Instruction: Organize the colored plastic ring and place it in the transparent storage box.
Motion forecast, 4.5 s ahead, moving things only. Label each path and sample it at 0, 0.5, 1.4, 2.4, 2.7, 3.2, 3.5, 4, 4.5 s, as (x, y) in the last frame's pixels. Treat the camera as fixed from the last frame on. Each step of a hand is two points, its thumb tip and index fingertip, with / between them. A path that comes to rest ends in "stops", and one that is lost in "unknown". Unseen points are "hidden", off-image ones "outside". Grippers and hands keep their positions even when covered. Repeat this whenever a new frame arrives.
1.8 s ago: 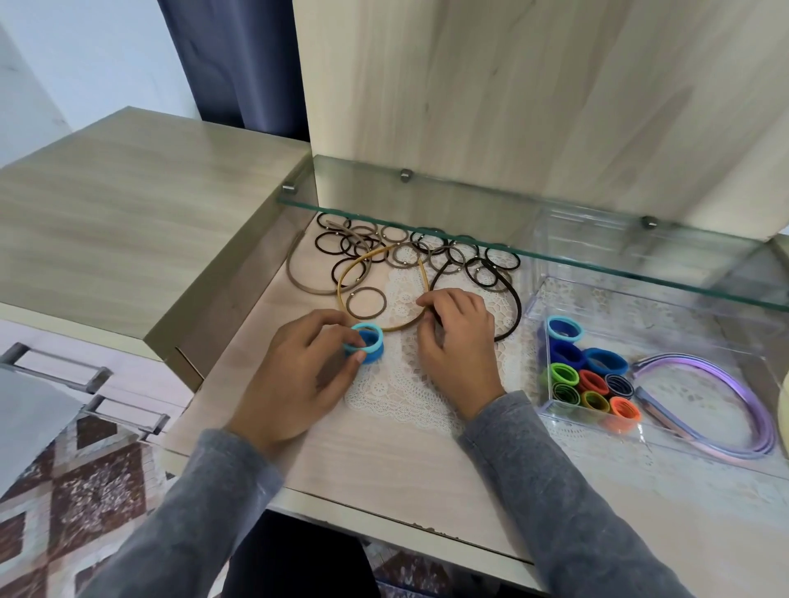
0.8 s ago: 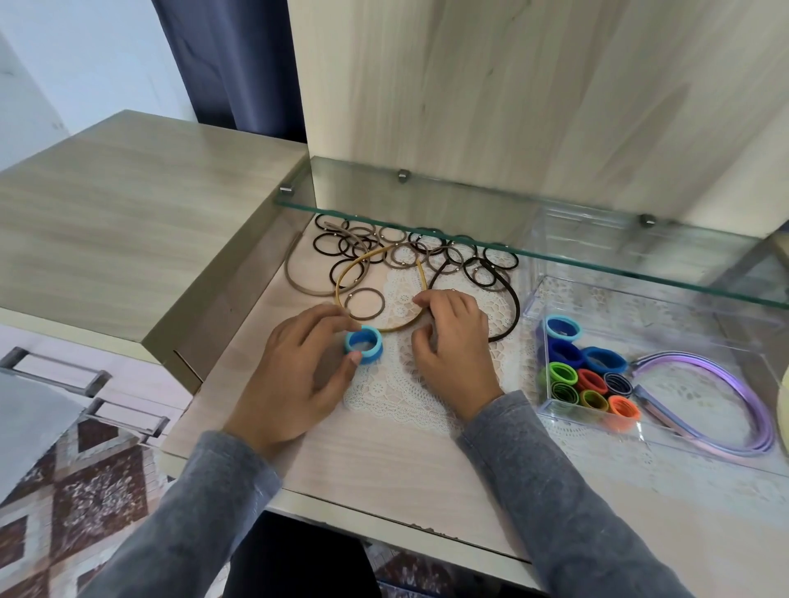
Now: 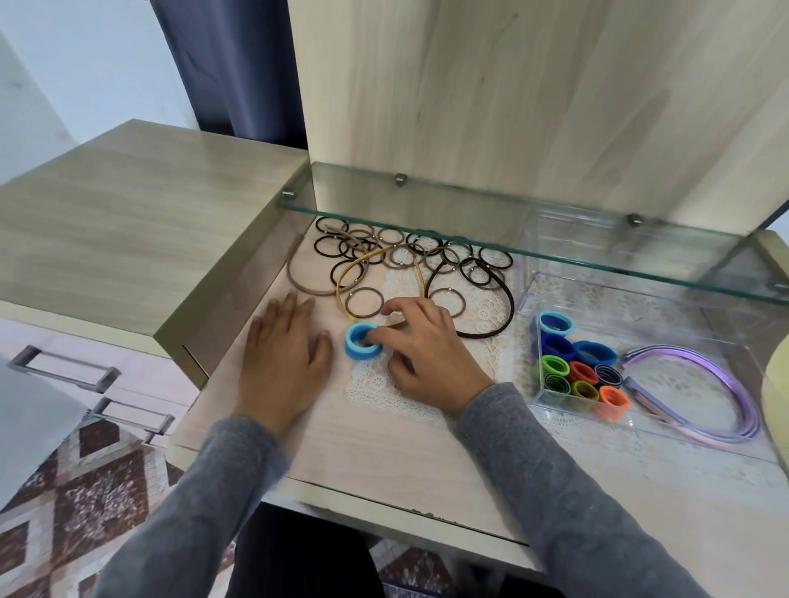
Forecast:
light blue plastic ring stack: (362, 342) (373, 344) (415, 350) (599, 320) (599, 320) (596, 328) (596, 330) (595, 333) (590, 336)
left hand: (321, 330)/(306, 293) (322, 334)/(316, 300) (405, 376)/(382, 314) (583, 344)/(603, 297) (585, 346)/(594, 307) (577, 362)/(591, 342) (580, 366)/(591, 348) stops
right hand: (397, 355)/(370, 338) (399, 351)/(379, 341) (434, 361)/(430, 353) (635, 343)/(616, 327) (626, 344)/(611, 328) (610, 333)/(595, 318) (611, 336)/(596, 316) (615, 326)/(589, 313) (602, 328)/(579, 317)

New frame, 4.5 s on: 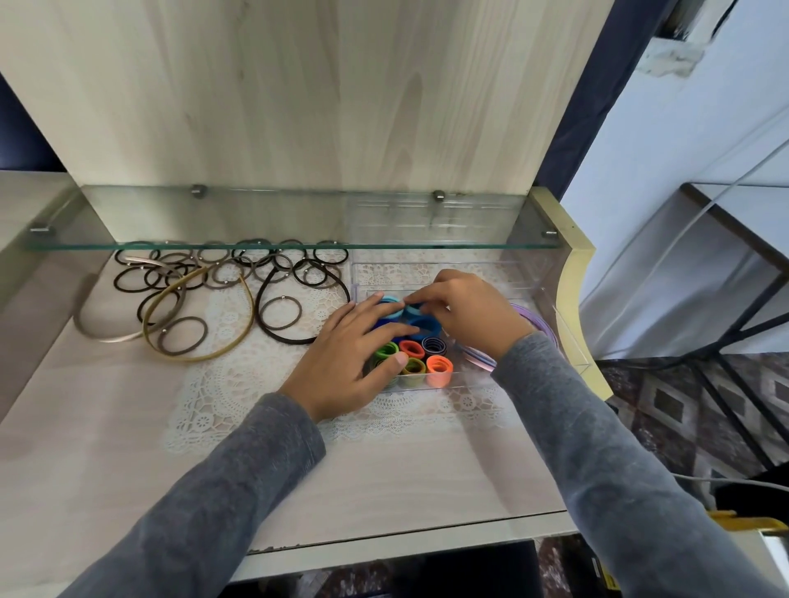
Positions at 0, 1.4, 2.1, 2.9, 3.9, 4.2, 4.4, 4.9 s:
left hand: (402, 349)/(417, 324) (364, 316)/(372, 300) (365, 316)/(373, 302) (368, 317)/(375, 304) (389, 351)/(397, 334) (382, 350)/(391, 334) (384, 350)/(393, 333) (412, 346)/(428, 335)
right hand: (425, 301)/(406, 295) (451, 308)/(444, 305) (453, 317)/(444, 312) (460, 315)/(445, 304) (479, 333)/(454, 336) (472, 339)/(453, 345) (462, 335)/(445, 339) (485, 339)/(450, 335)

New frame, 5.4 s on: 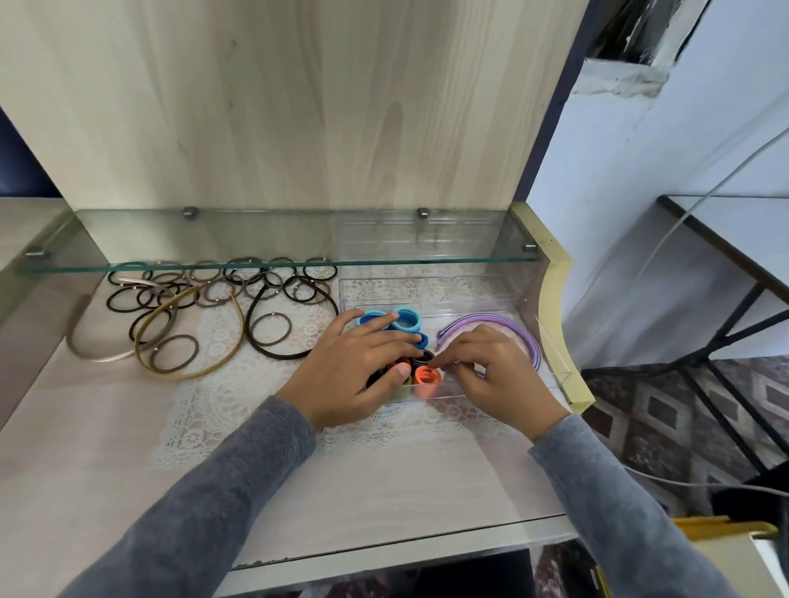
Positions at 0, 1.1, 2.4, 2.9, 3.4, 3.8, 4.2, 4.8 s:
light blue plastic ring stack: (406, 321) (406, 321) (406, 321) (406, 321) (406, 321) (406, 321) (404, 306) (399, 293)
transparent storage tray: (449, 354) (449, 354) (449, 354) (449, 354) (449, 352) (449, 351) (451, 336) (447, 323)
purple headband bunch: (489, 345) (492, 346) (491, 348) (488, 349) (488, 349) (488, 349) (493, 337) (488, 322)
left hand: (404, 359)/(419, 349) (404, 364)/(418, 349) (384, 360)/(401, 344) (393, 382)/(361, 311) (386, 392)/(354, 326) (383, 393)/(355, 330) (379, 375)/(351, 311) (374, 360)/(344, 299)
right hand: (457, 362)/(431, 363) (446, 352)/(435, 357) (445, 367)/(438, 379) (513, 348)/(501, 335) (509, 365)/(547, 331) (501, 391)/(542, 332) (512, 384)/(550, 319) (503, 360)/(546, 299)

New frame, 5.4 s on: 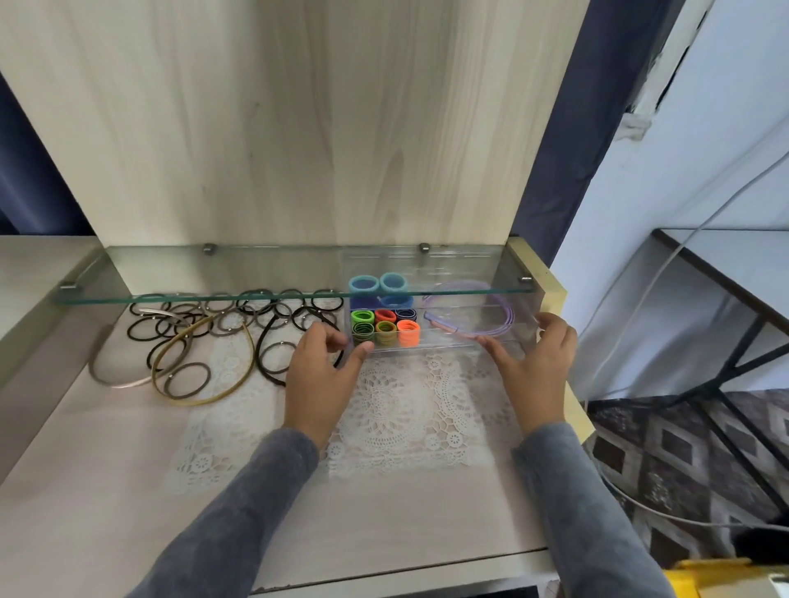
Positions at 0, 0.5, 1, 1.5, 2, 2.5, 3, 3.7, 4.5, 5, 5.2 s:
light blue plastic ring stack: (393, 284) (390, 267) stops
transparent storage tray: (439, 311) (435, 292) stops
transparent storage box drawer: (428, 315) (428, 315) (428, 315) (428, 315) (432, 332) (433, 335) (431, 355) (435, 375) (441, 398) (446, 396) (447, 394)
purple headband bunch: (469, 308) (460, 291) stops
left hand: (367, 344)/(345, 343) (364, 320)/(337, 323) (374, 333)/(362, 314) (369, 349)/(370, 310) (380, 362)/(375, 306) (383, 362)/(372, 304) (369, 345)/(358, 319) (358, 375)/(347, 333) (364, 399)/(352, 356) (371, 402)/(358, 358) (374, 400)/(360, 357)
right hand: (479, 337)/(535, 315) (470, 315)/(516, 303) (448, 335)/(479, 316) (416, 361)/(436, 331) (425, 347)/(437, 325) (433, 347)/(439, 334) (465, 340)/(481, 332) (486, 363)/(519, 330) (510, 385)/(530, 363) (518, 388)/(535, 370) (519, 385)/(537, 367)

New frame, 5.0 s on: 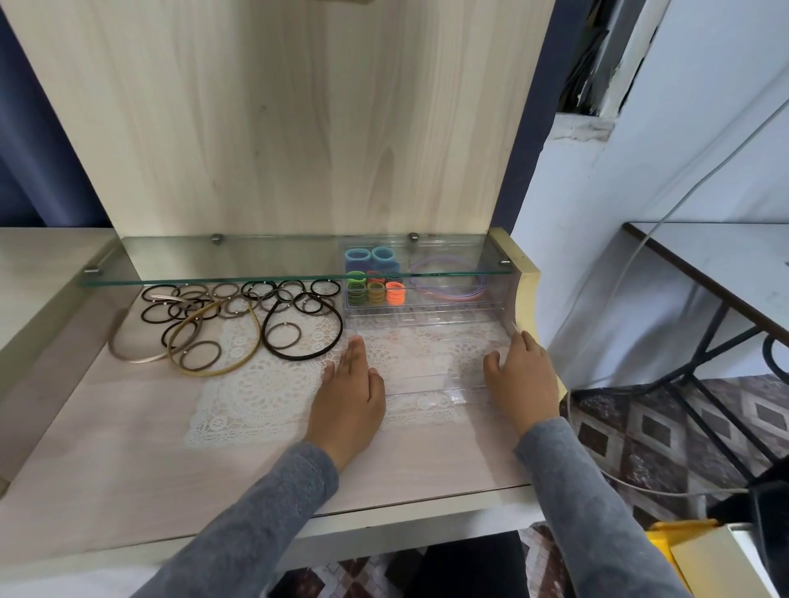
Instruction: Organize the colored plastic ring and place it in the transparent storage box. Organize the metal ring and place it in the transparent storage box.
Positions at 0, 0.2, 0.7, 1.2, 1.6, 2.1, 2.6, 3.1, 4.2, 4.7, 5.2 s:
yellow headband: (213, 337) (213, 337) (213, 337) (213, 337) (215, 339) (220, 342) (212, 331) (208, 323) (209, 350) (215, 348) (197, 347)
dark brown headband: (302, 325) (302, 325) (302, 325) (302, 325) (302, 328) (303, 329) (296, 323) (297, 304) (234, 342) (227, 345) (216, 343)
left hand: (368, 371)/(356, 334) (371, 369)/(357, 333) (339, 357)/(337, 324) (246, 367)/(241, 343) (203, 397)/(199, 373) (203, 389)/(213, 380) (200, 338)/(209, 334) (182, 292)/(189, 275) (200, 313)/(207, 291) (216, 319)/(234, 311) (194, 311)/(218, 304)
right hand: (499, 357)/(514, 343) (499, 355)/(516, 341) (469, 340)/(485, 331) (337, 336)/(337, 328) (310, 360)/(304, 354) (323, 360)/(310, 353) (304, 343)/(296, 337) (309, 299)/(298, 288) (227, 304)/(227, 294) (215, 312)/(223, 298) (255, 290)/(248, 300)

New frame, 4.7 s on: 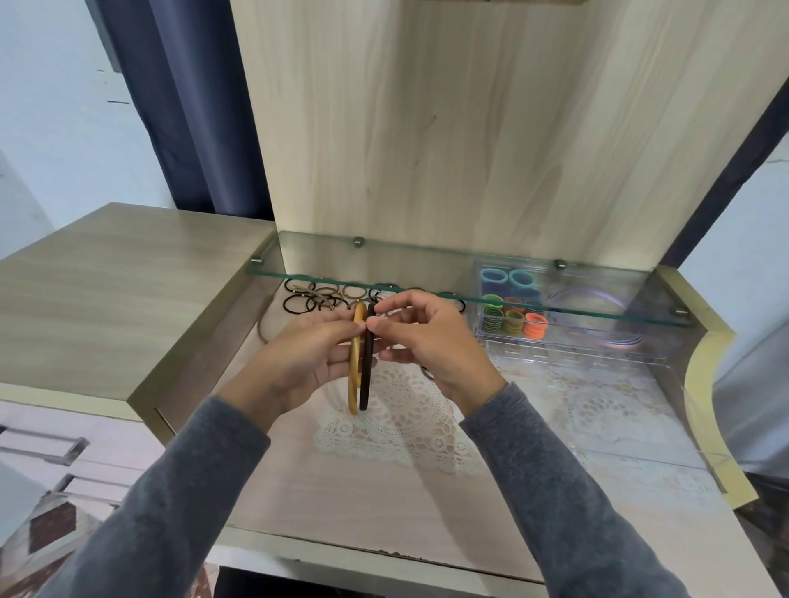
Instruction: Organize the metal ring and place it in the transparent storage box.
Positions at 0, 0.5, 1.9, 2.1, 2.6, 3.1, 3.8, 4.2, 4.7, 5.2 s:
yellow headband: (355, 356) (341, 354) (246, 361) (248, 361) (260, 360) (294, 351) (322, 351) (325, 352) (331, 353) (338, 356)
dark brown headband: (366, 355) (357, 352) (264, 358) (266, 356) (277, 355) (309, 347) (335, 345) (339, 347) (343, 348) (350, 352)
beige headband: (292, 319) (292, 319) (313, 326) (316, 327) (327, 317) (370, 315) (354, 346) (356, 349) stops
left hand: (363, 330)/(378, 323) (347, 320)/(369, 316) (259, 327)/(275, 318) (261, 327)/(277, 319) (272, 325)/(288, 315) (305, 320)/(318, 309) (333, 320)/(344, 310) (338, 325)/(350, 313) (342, 325)/(358, 317) (315, 295)/(363, 318)
right hand: (367, 325)/(374, 311) (400, 305)/(391, 313) (349, 339)/(347, 333) (343, 346)/(330, 339) (361, 334)/(354, 336) (372, 304)/(369, 307) (346, 312)/(344, 315) (347, 313)/(347, 315) (345, 309)/(356, 307) (329, 325)/(352, 304)

